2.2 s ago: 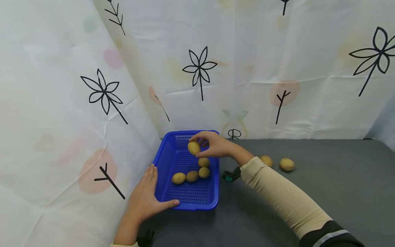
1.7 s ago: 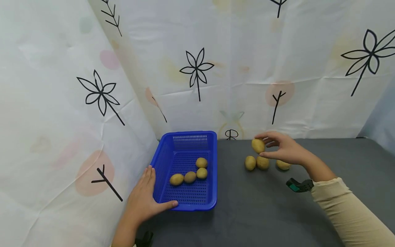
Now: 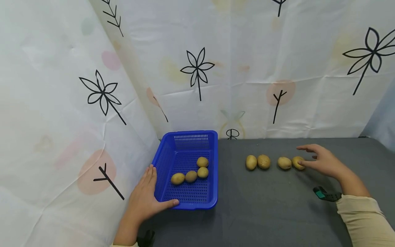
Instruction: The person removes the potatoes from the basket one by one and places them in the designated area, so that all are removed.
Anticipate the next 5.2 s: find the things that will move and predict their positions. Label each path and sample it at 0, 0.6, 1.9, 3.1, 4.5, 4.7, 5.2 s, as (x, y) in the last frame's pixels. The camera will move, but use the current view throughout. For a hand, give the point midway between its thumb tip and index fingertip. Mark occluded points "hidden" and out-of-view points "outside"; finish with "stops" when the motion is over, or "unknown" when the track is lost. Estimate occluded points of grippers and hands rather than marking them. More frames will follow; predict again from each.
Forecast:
tan round potato: (202, 162) (202, 162) (202, 162) (200, 162) (251, 171) (254, 173) (252, 175)
right hand: (297, 156) (250, 147) (195, 158) (199, 161) (249, 173) stops

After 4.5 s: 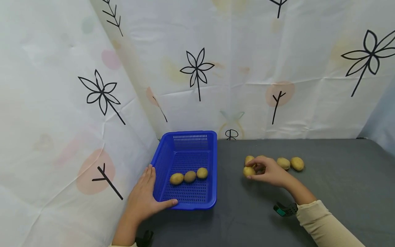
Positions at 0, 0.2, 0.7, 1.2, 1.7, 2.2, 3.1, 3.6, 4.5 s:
right hand: (247, 174) (250, 175) (249, 175) (250, 178) (250, 176) (227, 165) (196, 172) (198, 175) (200, 175)

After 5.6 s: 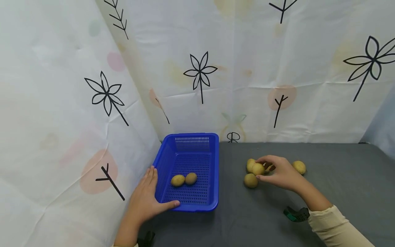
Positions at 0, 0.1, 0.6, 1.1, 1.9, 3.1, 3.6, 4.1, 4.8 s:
small pale yellow potato: (259, 169) (263, 171) (267, 178) stops
right hand: (256, 172) (260, 173) (265, 179) (264, 182) (243, 165) (170, 175) (173, 183) stops

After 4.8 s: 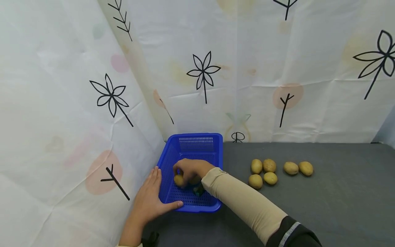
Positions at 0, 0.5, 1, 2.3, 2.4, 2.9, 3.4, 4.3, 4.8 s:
oval golden potato: (179, 180) (176, 164) (220, 155) (290, 178) (292, 179) (294, 182) stops
right hand: (177, 184) (173, 169) (218, 160) (287, 181) (289, 182) (292, 184) (292, 185) (289, 181) (257, 174)

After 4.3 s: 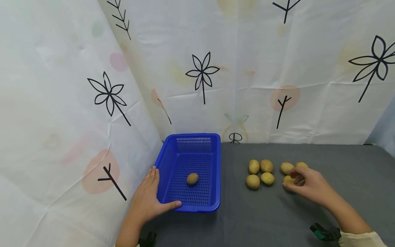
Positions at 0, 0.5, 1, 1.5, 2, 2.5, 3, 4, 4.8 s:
brown potato: (193, 179) (193, 179) (193, 179) (193, 179) (192, 179) (192, 179) (195, 181) (197, 186) (228, 166)
right hand: (285, 182) (254, 174) (214, 176) (193, 182) (189, 182) (191, 186) (194, 185) (195, 192) (225, 170)

